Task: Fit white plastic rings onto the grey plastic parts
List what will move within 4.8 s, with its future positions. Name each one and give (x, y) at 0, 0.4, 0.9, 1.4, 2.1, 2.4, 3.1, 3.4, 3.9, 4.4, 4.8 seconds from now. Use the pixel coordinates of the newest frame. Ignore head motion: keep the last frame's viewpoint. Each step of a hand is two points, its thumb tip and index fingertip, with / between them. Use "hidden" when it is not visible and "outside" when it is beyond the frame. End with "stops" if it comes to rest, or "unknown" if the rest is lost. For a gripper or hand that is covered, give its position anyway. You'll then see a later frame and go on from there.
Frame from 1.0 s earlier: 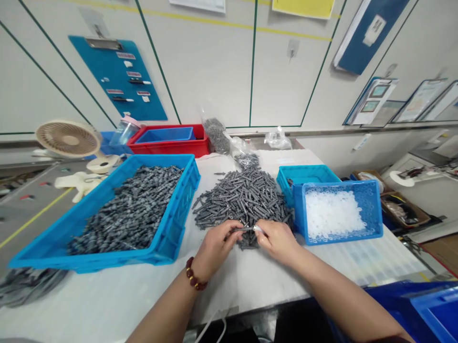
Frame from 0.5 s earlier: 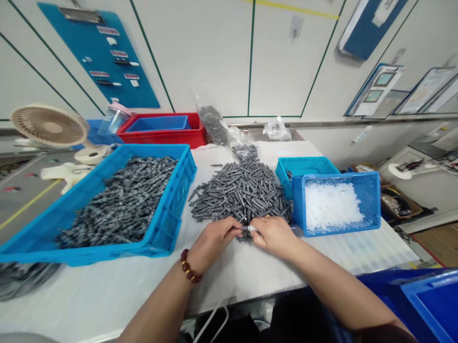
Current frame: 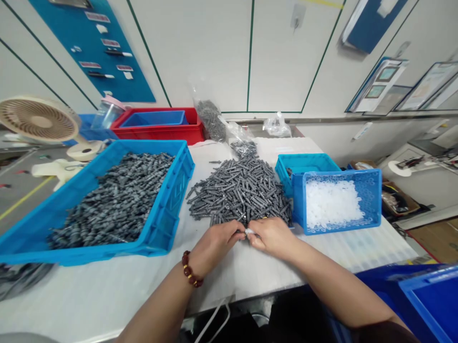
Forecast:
white ring applicator rod: (250, 232) (248, 229) (251, 230) (254, 224) (252, 223) (249, 227) (249, 232) (249, 232) (254, 227) (256, 220) (254, 223)
handful of grey plastic parts: (240, 232) (239, 230) (239, 229) (233, 236) (230, 224) (234, 230) (235, 232) (235, 232) (230, 226) (226, 231) (226, 228)
left hand: (242, 233)/(244, 233) (241, 229)/(247, 229) (241, 231)/(246, 231) (233, 240)/(243, 233) (233, 223)/(238, 221) (238, 231)/(242, 230) (242, 234)/(246, 231) (240, 233)/(246, 231) (237, 227)/(239, 221) (226, 230)/(232, 228) (233, 225)/(240, 219)
right hand: (246, 234)/(251, 235) (250, 232)/(250, 234) (247, 233)/(253, 235) (251, 225)/(254, 229) (252, 225)/(252, 230) (251, 231)/(252, 232) (249, 236)/(249, 237) (249, 235)/(250, 237) (251, 230)/(256, 232) (255, 223)/(251, 217) (255, 226)/(257, 230)

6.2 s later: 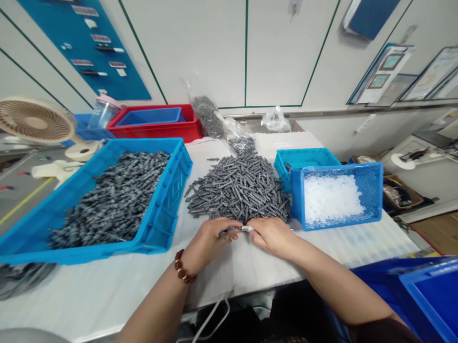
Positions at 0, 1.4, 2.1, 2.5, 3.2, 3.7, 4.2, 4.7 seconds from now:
white ring applicator rod: (248, 229) (250, 219) (249, 225) (249, 227) (247, 229) (247, 229) (251, 231) (255, 226)
left hand: (237, 229)/(243, 227) (224, 236)/(232, 231) (232, 226)/(235, 227) (229, 232)/(237, 232) (234, 231)/(243, 229) (233, 230)/(241, 229) (236, 233)/(246, 231) (235, 233)/(243, 226)
right hand: (250, 232)/(250, 233) (253, 224)/(247, 221) (254, 228)/(251, 230) (252, 231)/(251, 232) (252, 232)/(248, 232) (252, 232)/(248, 233) (246, 234)/(256, 235) (248, 229)/(259, 230)

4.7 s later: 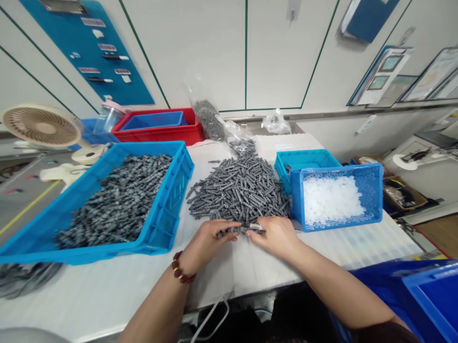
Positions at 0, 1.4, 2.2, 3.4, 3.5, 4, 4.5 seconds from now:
white ring applicator rod: (255, 227) (250, 222) (252, 229) (254, 222) (253, 218) (251, 219) (241, 230)
handful of grey plastic parts: (228, 232) (217, 221) (228, 233) (209, 222) (172, 209) hidden hidden
left hand: (235, 234)/(243, 227) (229, 218)/(231, 219) (239, 230)/(246, 225) (220, 215)/(223, 216) (190, 201)/(188, 202) (174, 196)/(176, 188) (231, 217)/(235, 221)
right hand: (248, 230)/(259, 231) (254, 227)/(254, 230) (249, 232)/(256, 234) (253, 225)/(257, 228) (255, 223)/(252, 223) (253, 224)/(250, 219) (246, 234)/(243, 227)

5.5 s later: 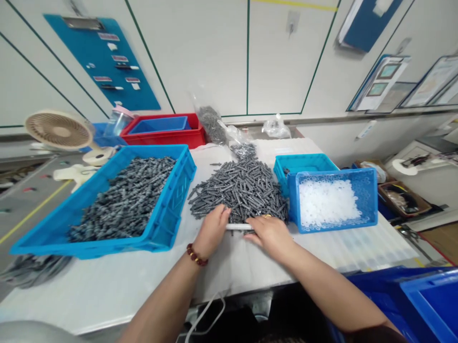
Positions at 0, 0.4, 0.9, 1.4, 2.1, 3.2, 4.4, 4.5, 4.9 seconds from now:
white ring applicator rod: (240, 227) (259, 229) (256, 222) (254, 221) (235, 234) (254, 225) (250, 229) stops
handful of grey plastic parts: hidden hidden hidden (242, 219) (228, 234) (238, 224) (239, 228) stops
left hand: (230, 209)/(225, 220) (242, 218)/(247, 225) (256, 225)/(262, 228) (252, 225)/(252, 210) (238, 235)/(235, 244) (235, 225)/(237, 225) (241, 229)/(246, 229) stops
right hand: (242, 236)/(245, 224) (265, 214)/(258, 225) (251, 224)/(244, 234) (251, 225)/(247, 228) (241, 239)/(231, 228) (252, 227)/(255, 233) (249, 233)/(252, 235) stops

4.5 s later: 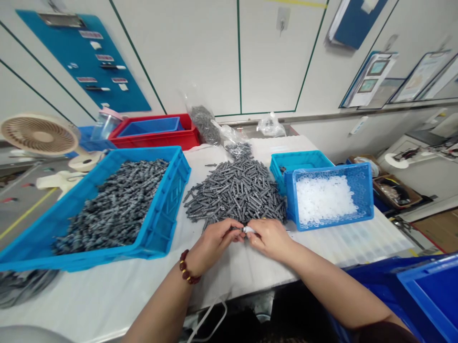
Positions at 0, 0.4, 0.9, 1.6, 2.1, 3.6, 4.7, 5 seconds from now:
handful of grey plastic parts: (237, 230) (236, 230) (216, 219) (224, 223) (236, 233) (229, 230) (230, 232) (231, 234)
left hand: (239, 230)/(243, 230) (239, 231)/(243, 230) (219, 225)/(226, 220) (230, 223)/(233, 222) (242, 234)/(248, 230) (226, 231)/(233, 225) (230, 234)/(243, 226) (239, 237)/(244, 231)

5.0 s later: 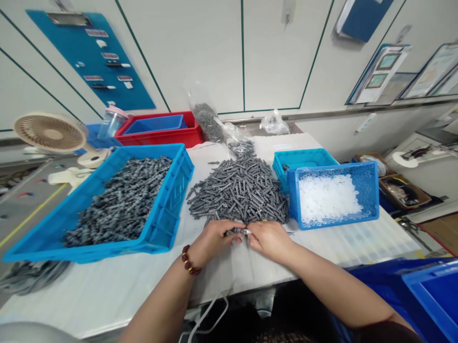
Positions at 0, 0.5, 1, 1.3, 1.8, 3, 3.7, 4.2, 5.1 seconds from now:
white ring applicator rod: (248, 232) (250, 231) (247, 230) (249, 231) (250, 223) (248, 227) (247, 229) (247, 229) (253, 229)
handful of grey plastic parts: (233, 232) (233, 231) (231, 229) (232, 230) (208, 215) (227, 228) (229, 230) (227, 230) (224, 230)
left hand: (241, 235)/(246, 229) (243, 235)/(246, 230) (240, 232)/(244, 228) (241, 233)/(245, 229) (223, 213)/(221, 213) (236, 228)/(239, 229) (239, 231)/(240, 231) (238, 228)/(243, 226) (237, 229)/(241, 226)
right hand: (249, 235)/(250, 235) (247, 234)/(252, 236) (250, 233)/(250, 236) (247, 233)/(253, 236) (252, 226)/(248, 223) (250, 231)/(252, 234) (248, 232)/(253, 235) (250, 232)/(249, 234) (249, 230)/(257, 233)

